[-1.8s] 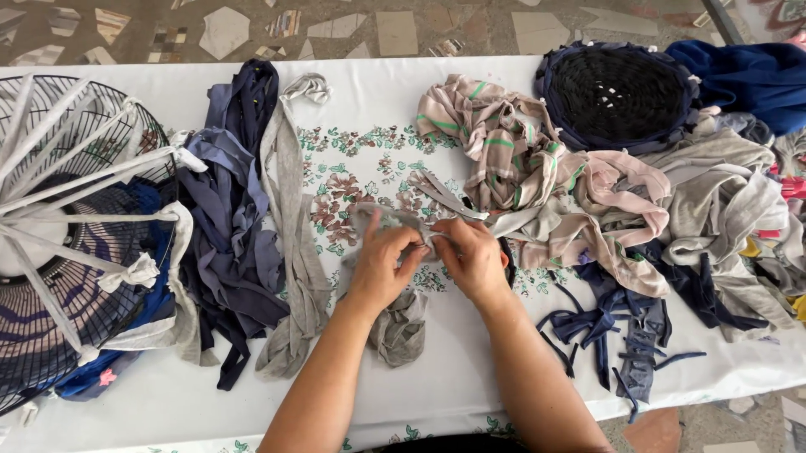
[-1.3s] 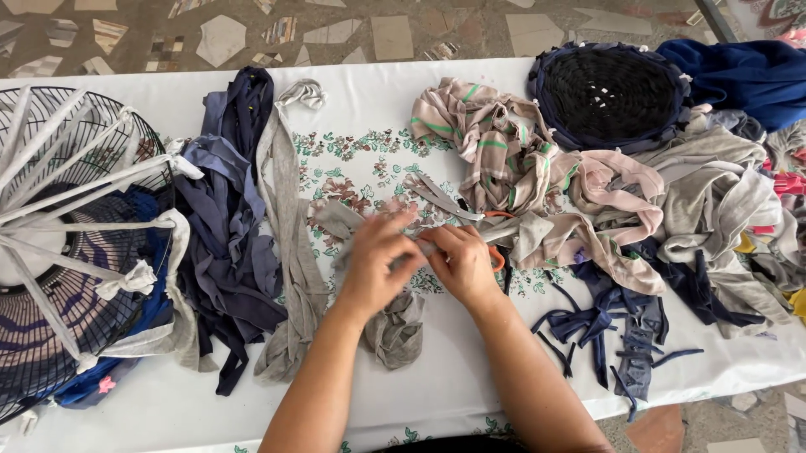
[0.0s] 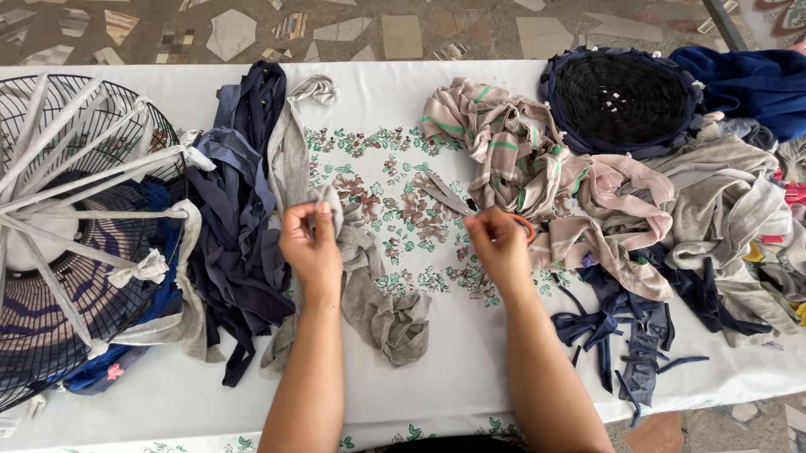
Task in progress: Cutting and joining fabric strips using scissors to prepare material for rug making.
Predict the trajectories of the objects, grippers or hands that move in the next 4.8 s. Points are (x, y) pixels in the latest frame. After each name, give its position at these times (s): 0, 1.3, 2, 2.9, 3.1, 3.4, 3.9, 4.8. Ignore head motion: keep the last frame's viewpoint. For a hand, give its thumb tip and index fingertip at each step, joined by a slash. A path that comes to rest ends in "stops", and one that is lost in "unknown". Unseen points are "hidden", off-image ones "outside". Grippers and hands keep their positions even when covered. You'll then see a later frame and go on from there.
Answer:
long grey fabric strip: (350, 235) (406, 229) (408, 231) (423, 239) (436, 238) (441, 245) (397, 243) (422, 236)
left hand: (321, 205)/(319, 211) (409, 244)/(413, 241) (416, 249)/(413, 241) (416, 244)/(410, 236) (437, 257)/(422, 242) (420, 246)/(416, 251) (373, 226)/(378, 229) (394, 231)/(395, 243)
right hand: (464, 225)/(468, 235) (426, 251)/(429, 243) (426, 250)/(424, 244) (433, 253)/(433, 247) (482, 231)/(469, 238) (562, 202)/(541, 215) (457, 223)/(484, 192) (436, 240)/(453, 207)

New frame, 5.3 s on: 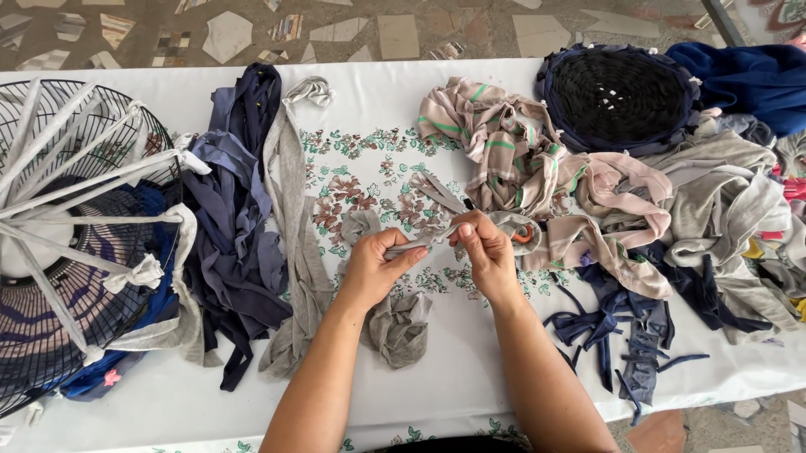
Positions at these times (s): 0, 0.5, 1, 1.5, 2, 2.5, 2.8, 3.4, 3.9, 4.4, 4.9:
long grey fabric strip: (431, 238) (430, 235) (447, 221) (455, 215) (420, 242) (461, 224) (454, 239) (484, 239) (466, 230) (478, 229) (459, 237)
left hand: (425, 253)/(409, 261) (407, 234)/(409, 248) (361, 218)/(370, 224) (378, 220)/(384, 232) (394, 232)/(399, 241) (406, 239)/(406, 245) (432, 253)/(444, 232) (434, 265)/(426, 279) (413, 243)/(413, 255) (427, 257)/(420, 259) (434, 257)/(432, 267)
right hand: (464, 227)/(453, 234) (466, 226)/(453, 238) (537, 196)/(555, 188) (539, 203)/(520, 209) (442, 230)/(453, 210) (526, 203)/(510, 215) (474, 228)/(460, 241) (542, 199)/(536, 202) (498, 213)/(488, 233) (539, 204)/(525, 227) (483, 220)/(479, 247)

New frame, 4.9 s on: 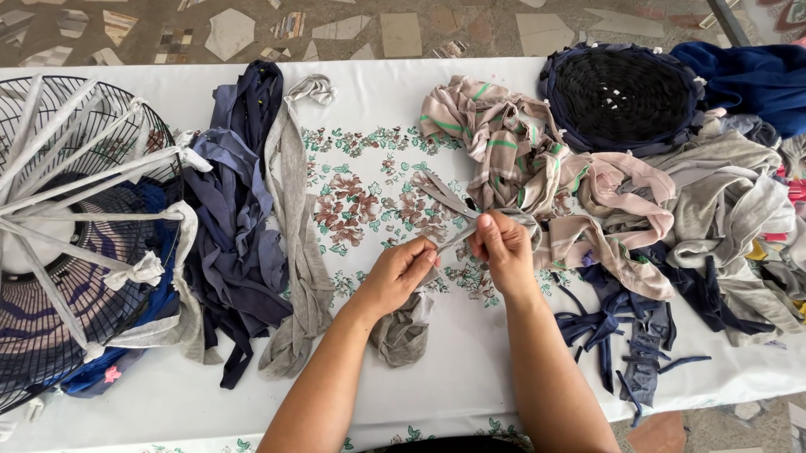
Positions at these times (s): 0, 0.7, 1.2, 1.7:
long grey fabric strip: (460, 235) (434, 235) (416, 222) (416, 230)
left hand: (435, 256)/(433, 265) (412, 250)/(424, 244) (331, 212)/(335, 208) (397, 247)/(396, 238)
right hand: (484, 218)/(480, 245) (475, 212)/(484, 200) (514, 232)/(522, 200) (435, 271)/(420, 222)

